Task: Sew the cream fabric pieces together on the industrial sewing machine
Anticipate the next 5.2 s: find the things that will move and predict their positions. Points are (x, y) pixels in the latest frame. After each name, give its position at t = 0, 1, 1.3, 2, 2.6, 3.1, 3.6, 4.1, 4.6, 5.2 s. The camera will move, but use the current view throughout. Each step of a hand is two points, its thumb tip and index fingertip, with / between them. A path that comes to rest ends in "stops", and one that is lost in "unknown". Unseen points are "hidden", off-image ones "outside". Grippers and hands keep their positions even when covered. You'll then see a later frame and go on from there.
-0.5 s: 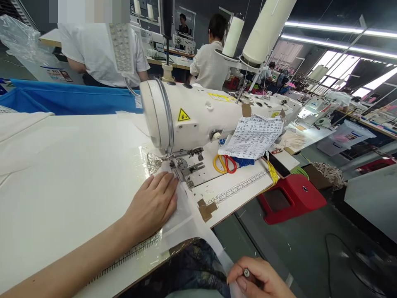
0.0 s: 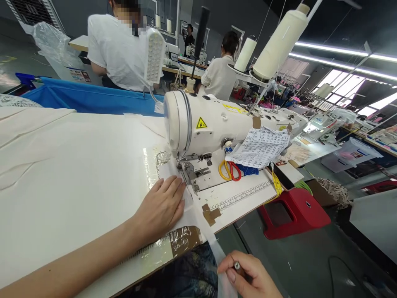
wooden-handled awl: (239, 268) (218, 224) (213, 230) (217, 242) (212, 237) (212, 236) (212, 248) (196, 192) (190, 189) (188, 187)
sheer cream fabric piece: (191, 211) (196, 204) (194, 216) (189, 210) (192, 211) (192, 205) (181, 207) (186, 202) (182, 201) (181, 203)
left hand: (184, 198)/(186, 186) (182, 194)/(185, 182) (176, 191)/(182, 181) (176, 184)/(182, 175) (180, 196)/(187, 185) (177, 189)/(184, 180) (172, 176)/(177, 178) (180, 179)/(178, 179) stops
right hand: (225, 266)/(216, 272) (212, 226)/(203, 226) (206, 233)/(195, 232) (209, 241)/(199, 245) (205, 233)/(194, 238) (203, 235)/(191, 234) (197, 248)/(182, 247) (198, 199)/(193, 191) (193, 197)/(188, 192) (191, 196)/(187, 189)

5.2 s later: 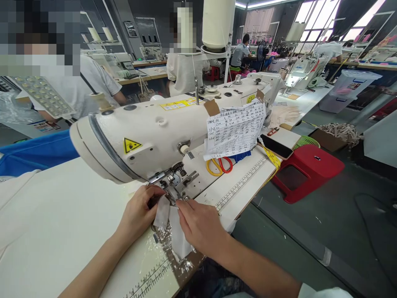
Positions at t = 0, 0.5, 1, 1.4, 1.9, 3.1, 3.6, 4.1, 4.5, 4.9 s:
wooden-handled awl: (176, 203) (177, 203) (216, 283) (226, 281) (226, 253) (202, 230) (183, 219) (170, 229) (165, 256) (177, 205)
sheer cream fabric piece: (174, 223) (174, 224) (186, 234) (192, 232) (200, 246) (190, 245) (180, 244) (169, 245) (167, 254) (163, 223)
left hand: (163, 197)/(163, 195) (164, 197)/(164, 199) (154, 210)/(169, 199) (153, 220)/(170, 200) (153, 215)/(168, 196) (156, 208)/(169, 199) (160, 212)/(172, 203) (160, 208)/(169, 195) (157, 194)/(163, 195) (158, 193)/(160, 195)
right hand: (181, 211)/(176, 206) (181, 212)/(177, 207) (232, 283)/(212, 287) (240, 282)/(218, 282) (217, 263)/(213, 265) (203, 234)/(192, 231) (191, 226)/(180, 220) (175, 234)/(161, 231) (167, 258)/(155, 248) (183, 211)/(177, 204)

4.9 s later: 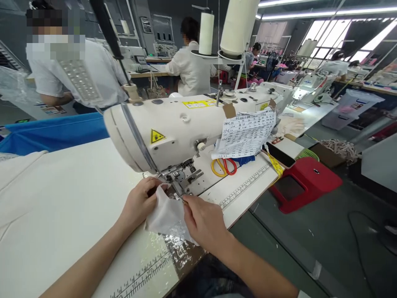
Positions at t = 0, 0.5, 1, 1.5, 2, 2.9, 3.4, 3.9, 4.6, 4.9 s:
wooden-handled awl: (182, 199) (182, 196) (181, 197) (181, 197) (181, 197) (209, 247) (199, 239) (198, 227) (188, 215) (187, 211)
sheer cream fabric piece: (167, 215) (167, 214) (167, 215) (169, 214) (169, 214) (185, 238) (183, 231) (190, 231) (180, 223) (176, 222)
left hand: (165, 186)/(165, 189) (167, 187)/(166, 188) (166, 187)/(166, 188) (168, 187)/(167, 186) (166, 188)/(166, 188) (168, 209)/(176, 192) unknown
right hand: (188, 206)/(182, 199) (185, 204)/(181, 196) (186, 203)/(181, 197) (184, 204)/(181, 197) (183, 204)/(181, 198) (216, 255)/(201, 240) (206, 250)/(196, 239) (204, 238)/(196, 234) (196, 222)/(185, 214) (191, 218)/(182, 209)

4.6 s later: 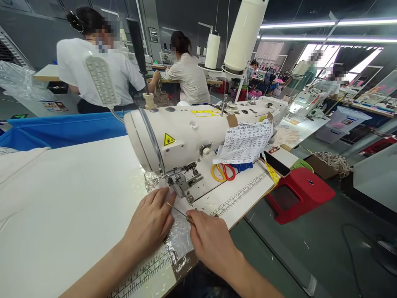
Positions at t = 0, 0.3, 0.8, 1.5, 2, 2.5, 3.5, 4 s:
wooden-handled awl: (188, 218) (187, 214) (200, 228) (214, 220) (214, 219) (209, 217) (212, 220) hidden
sheer cream fabric piece: (180, 225) (175, 224) (182, 220) (162, 192) (156, 187) (155, 184) (152, 177) (151, 174)
left hand: (169, 208)/(176, 194) (164, 202)/(171, 189) (177, 213)/(179, 197) (176, 213)/(178, 196) (177, 215)/(179, 197) (176, 212)/(178, 195) (169, 204)/(173, 191) (163, 204)/(170, 191)
right hand: (195, 225)/(185, 216) (190, 221)/(182, 212) (200, 233)/(190, 226) (204, 221)/(200, 221) (204, 220)/(201, 220) (208, 219)/(204, 207) (180, 218)/(173, 211) (178, 223)/(172, 213)

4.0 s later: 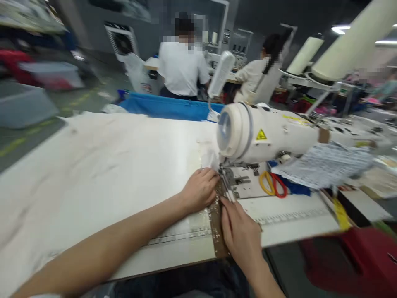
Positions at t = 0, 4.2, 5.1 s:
wooden-handled awl: hidden outside (265, 250)
left hand: (212, 188)/(218, 179) (222, 199)/(224, 187) (221, 193)/(223, 185)
right hand: (226, 210)/(220, 199) (286, 297)/(262, 293) (258, 250)/(244, 246)

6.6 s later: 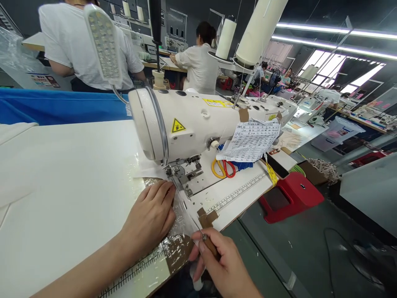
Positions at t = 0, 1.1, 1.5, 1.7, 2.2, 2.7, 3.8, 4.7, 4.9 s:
wooden-handled awl: (206, 239) (197, 204) (181, 193) (180, 192) (180, 191) (186, 202) (223, 244) (200, 230) (193, 220)
sheer cream fabric piece: (185, 217) (180, 199) (170, 196) (169, 195) (168, 195) (174, 205) (197, 233) (190, 237) (187, 233)
left hand: (171, 203)/(177, 189) (166, 183)/(166, 183) (168, 183)/(167, 181) (167, 183)/(166, 181) (165, 182)/(163, 183) (163, 188)/(172, 186) (160, 196)/(172, 183) (161, 191)/(173, 185) (162, 191)/(173, 183)
right hand: (199, 239)/(189, 242) (196, 213)/(191, 205) (183, 203)/(180, 195) (182, 202)/(180, 194) (182, 204)/(181, 194) (192, 216)/(187, 208) (215, 254)/(204, 257) (202, 236)/(190, 230) (199, 227)/(187, 219)

